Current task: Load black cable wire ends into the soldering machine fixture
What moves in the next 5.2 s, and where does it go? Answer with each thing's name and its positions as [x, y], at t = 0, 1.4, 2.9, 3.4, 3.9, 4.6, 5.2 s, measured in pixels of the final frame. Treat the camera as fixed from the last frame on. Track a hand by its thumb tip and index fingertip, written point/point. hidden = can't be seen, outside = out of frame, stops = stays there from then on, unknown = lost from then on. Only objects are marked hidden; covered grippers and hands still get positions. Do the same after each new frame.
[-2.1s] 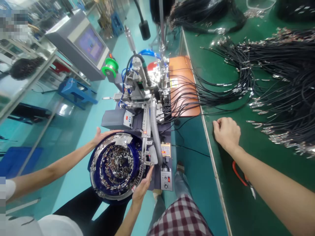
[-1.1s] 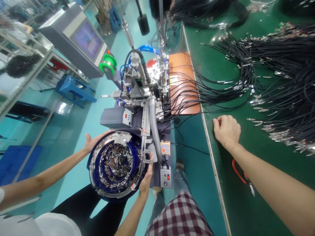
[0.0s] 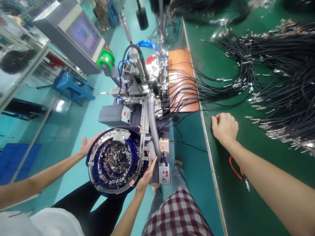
left hand: [149, 168]/[151, 157] [139, 184]/[147, 175] [140, 160]/[147, 150] [135, 113]/[142, 109] unknown
right hand: [214, 117]/[216, 121] [214, 117]/[215, 120] [212, 117]/[213, 121] [208, 116]/[211, 121] [207, 115]/[210, 120] [210, 115]/[212, 119] [210, 115]/[213, 119]

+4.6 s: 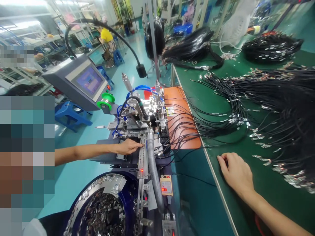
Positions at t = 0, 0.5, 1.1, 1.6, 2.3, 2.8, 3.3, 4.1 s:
left hand: [138, 146]/[145, 147] [145, 146]/[146, 146] unknown
right hand: [220, 157]/[223, 162] [220, 157]/[224, 162] [222, 158]/[224, 162] [224, 158]/[226, 162] [225, 160]/[228, 163] stops

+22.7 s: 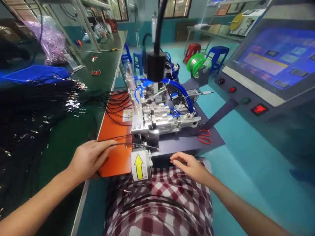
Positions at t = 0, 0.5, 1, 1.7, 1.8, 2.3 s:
black cable with bare wire ends: [120, 144] [109, 149] [112, 161] [131, 148] [132, 147] [137, 144]
left hand: [111, 149]/[115, 143] [107, 154]/[110, 150] [106, 162]/[112, 157] [128, 151]/[132, 155] [129, 149]/[132, 154] [135, 144]/[141, 141]
right hand: [173, 159]/[170, 160] [169, 172]/[168, 170] [169, 159]/[162, 159] [140, 149]/[136, 151] [141, 147]/[139, 150] [145, 140]/[144, 147]

